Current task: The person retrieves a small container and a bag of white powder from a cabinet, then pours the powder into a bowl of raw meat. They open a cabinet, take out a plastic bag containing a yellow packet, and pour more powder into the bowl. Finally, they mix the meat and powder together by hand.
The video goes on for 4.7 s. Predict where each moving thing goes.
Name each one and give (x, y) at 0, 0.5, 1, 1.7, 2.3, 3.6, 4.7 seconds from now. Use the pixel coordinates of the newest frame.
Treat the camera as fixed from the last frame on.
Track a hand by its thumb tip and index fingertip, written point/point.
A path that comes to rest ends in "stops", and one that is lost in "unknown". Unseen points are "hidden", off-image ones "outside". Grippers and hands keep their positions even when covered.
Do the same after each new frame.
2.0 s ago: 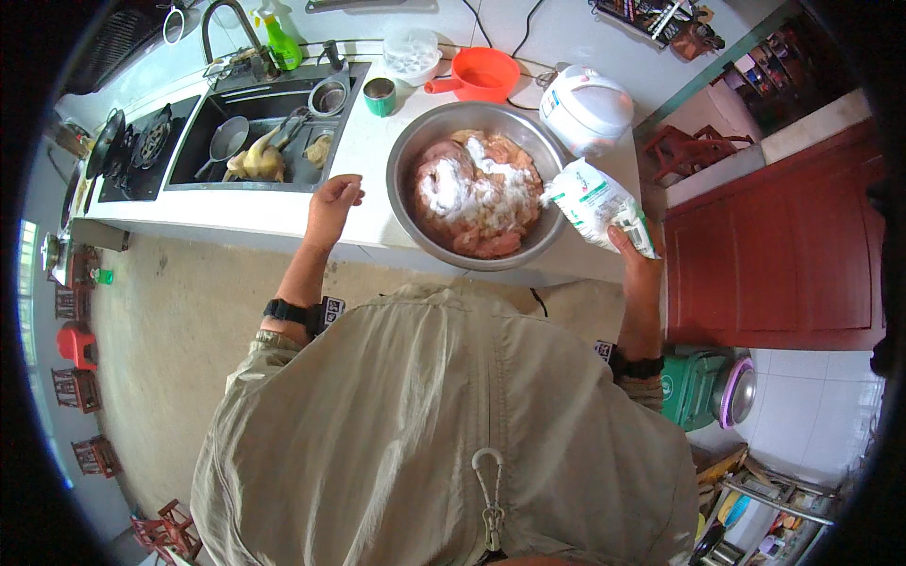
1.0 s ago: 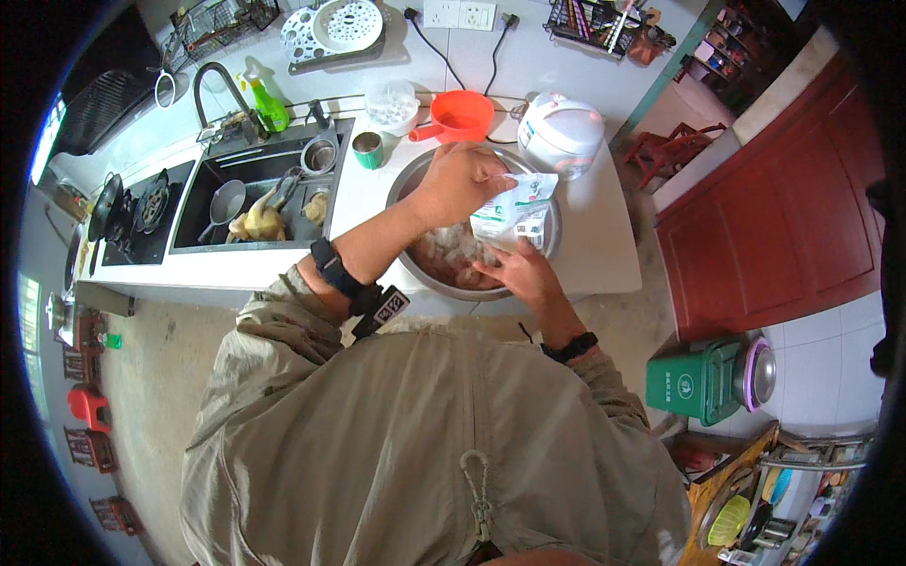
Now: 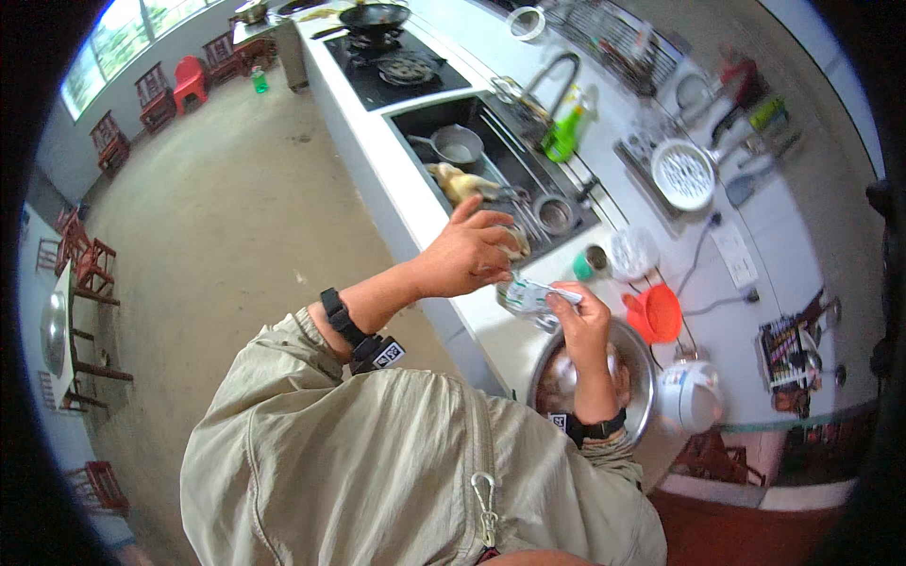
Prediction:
white and green powder packet: (532, 297) (289, 163) (258, 98) (252, 47) (301, 8) (377, 9) hidden
left hand: (502, 281)/(500, 275) (272, 151)/(271, 152) (175, 219)/(171, 224) (177, 107)/(181, 105) (221, 11)/(224, 6) outside (159, 57)/(145, 66)
right hand: (549, 300)/(551, 293) (312, 156)/(317, 157) (261, 87)/(266, 90) (258, 39)/(261, 42) outside/(308, 3) (376, 12)/(383, 10) (250, 43)/(252, 43)

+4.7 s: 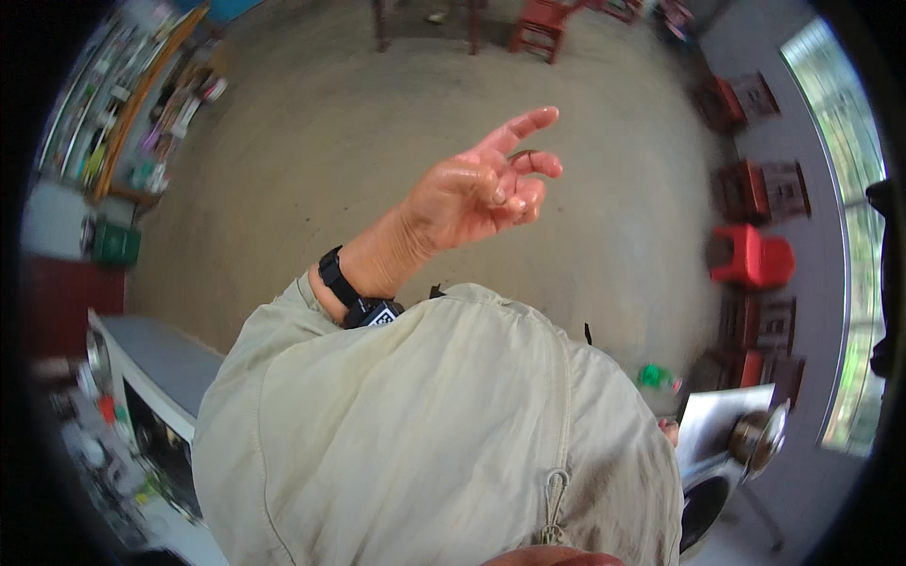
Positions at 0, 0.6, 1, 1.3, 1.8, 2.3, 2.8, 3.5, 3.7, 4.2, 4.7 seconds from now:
left hand: (508, 197)/(557, 117) (309, 355)/(313, 358) (350, 385)/(356, 388) (256, 367)/(260, 369) (151, 373)/(160, 376) (94, 457)/(99, 464) (96, 476)/(96, 486) unknown
right hand: (672, 429)/(671, 431) (499, 107)/(496, 103) (254, 145)/(254, 149) (251, 193)/(256, 192) (147, 236)/(151, 234) (64, 420)/(66, 429) unknown

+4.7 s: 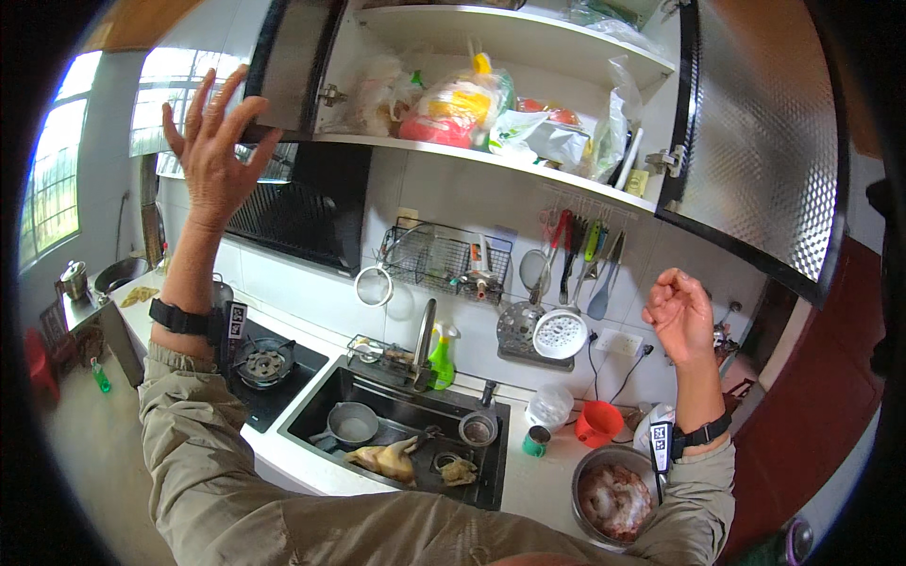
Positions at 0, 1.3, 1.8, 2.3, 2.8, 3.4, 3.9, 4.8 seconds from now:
gray cabinet door with patterned inner panel: (293, 59) (240, 78) (238, 84) stops
translucent shopping bag with red print: (453, 110) (453, 110) (453, 110) (453, 110) (453, 110) (428, 104) (426, 113) (426, 113)
left hand: (274, 126)/(267, 106) (232, 147)/(231, 128) (317, 260)/(330, 221) (383, 110)/(396, 97) (383, 126)/(395, 108) (378, 116)/(374, 104) (370, 114)/(363, 110) (370, 116)/(362, 113)
right hand: (684, 275)/(666, 281) (498, 301)/(499, 302) (526, 302)/(526, 302) (563, 196)/(574, 178) (465, 134)/(458, 112) (436, 129)/(438, 120) (412, 75)/(416, 77) (436, 51)/(436, 49)

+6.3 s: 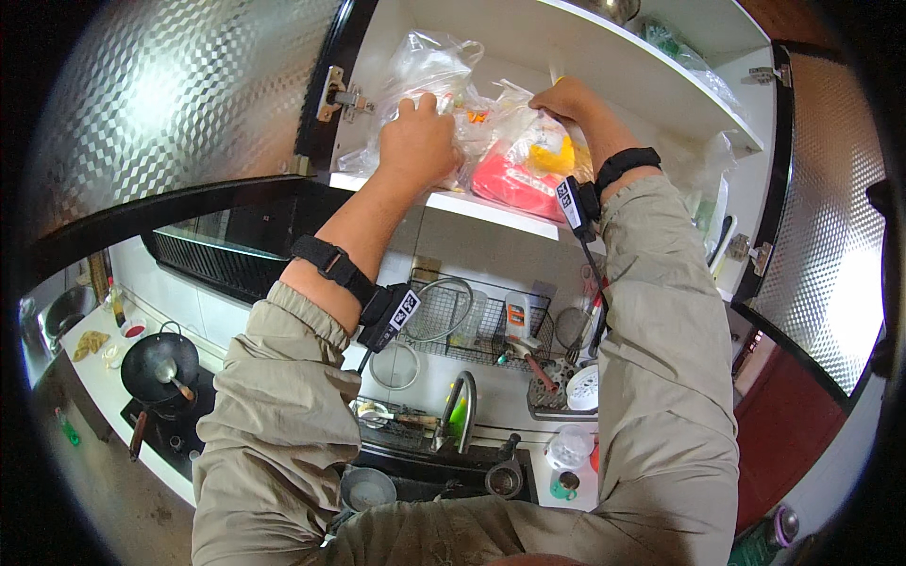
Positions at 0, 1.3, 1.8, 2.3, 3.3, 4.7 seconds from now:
translucent shopping bag with red print: (527, 163) (582, 121) (698, 122) (810, 470) outside (724, 565)
left hand: (450, 153)/(444, 130) (444, 144)/(442, 129) (443, 121)/(451, 77) (588, 344)/(669, 359) outside (711, 542)/(712, 546)
right hand: (527, 101)/(544, 112) outside/(666, 10) outside unknown

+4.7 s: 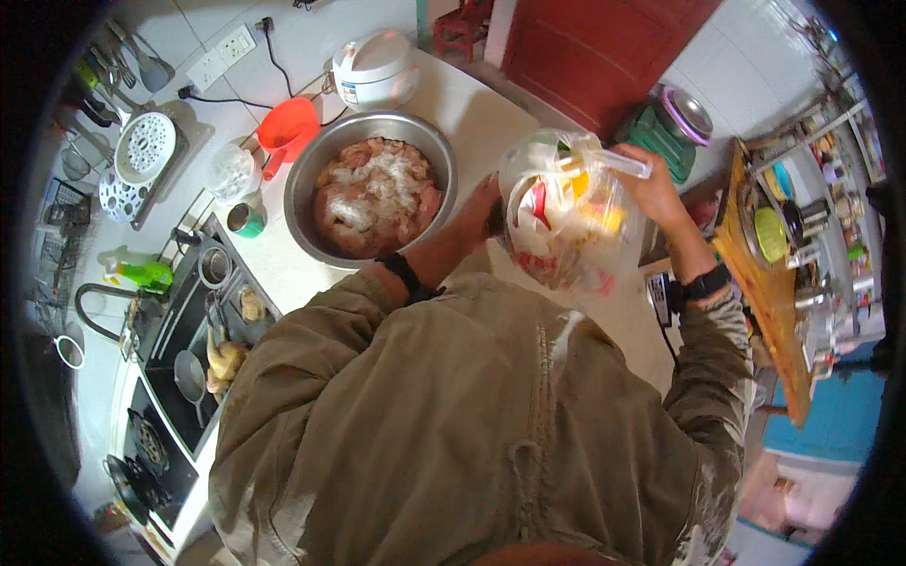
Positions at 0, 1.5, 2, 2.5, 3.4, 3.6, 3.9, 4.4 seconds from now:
translucent shopping bag with red print: (571, 215) (495, 78) (502, 72) (508, 89) (514, 72) stops
yellow and white flour bag: (583, 201) (583, 201) (583, 201) (489, 80) (514, 41) (518, 29) outside outside
left hand: (506, 176)/(526, 176) (426, 71)/(426, 67) (447, 76)/(434, 71) (501, 62)/(473, 60) outside/(491, 12) outside/(477, 4) outside outside
right hand: (605, 171)/(604, 162) (531, 57)/(523, 62) (524, 59)/(511, 55) (551, 102)/(547, 97) (516, 51)/(497, 40) (507, 17)/(490, 30) outside outside

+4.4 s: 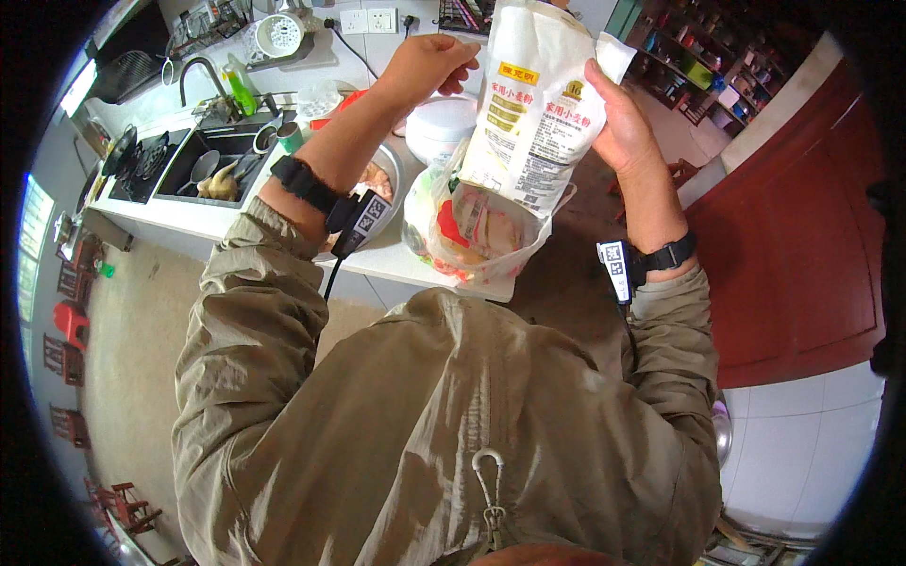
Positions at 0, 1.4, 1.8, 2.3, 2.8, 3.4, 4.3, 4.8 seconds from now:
yellow and white flour bag: (535, 110) (290, 101) (307, 126) (346, 159) (339, 161) (348, 161) (377, 162) (369, 157)
left hand: (477, 47)/(473, 68) (297, 148)/(327, 117) (312, 179)/(339, 153) (305, 141)/(310, 140) (337, 210)/(339, 213) (333, 200)/(339, 201) (354, 189)/(360, 187) (356, 192)/(360, 192)
right hand: (591, 63)/(564, 58) (372, 152)/(374, 144) (376, 180)/(360, 172) (391, 201)/(413, 179) (377, 176)/(400, 157) (377, 165)/(401, 146) (393, 161)/(414, 143) (382, 153)/(404, 134)

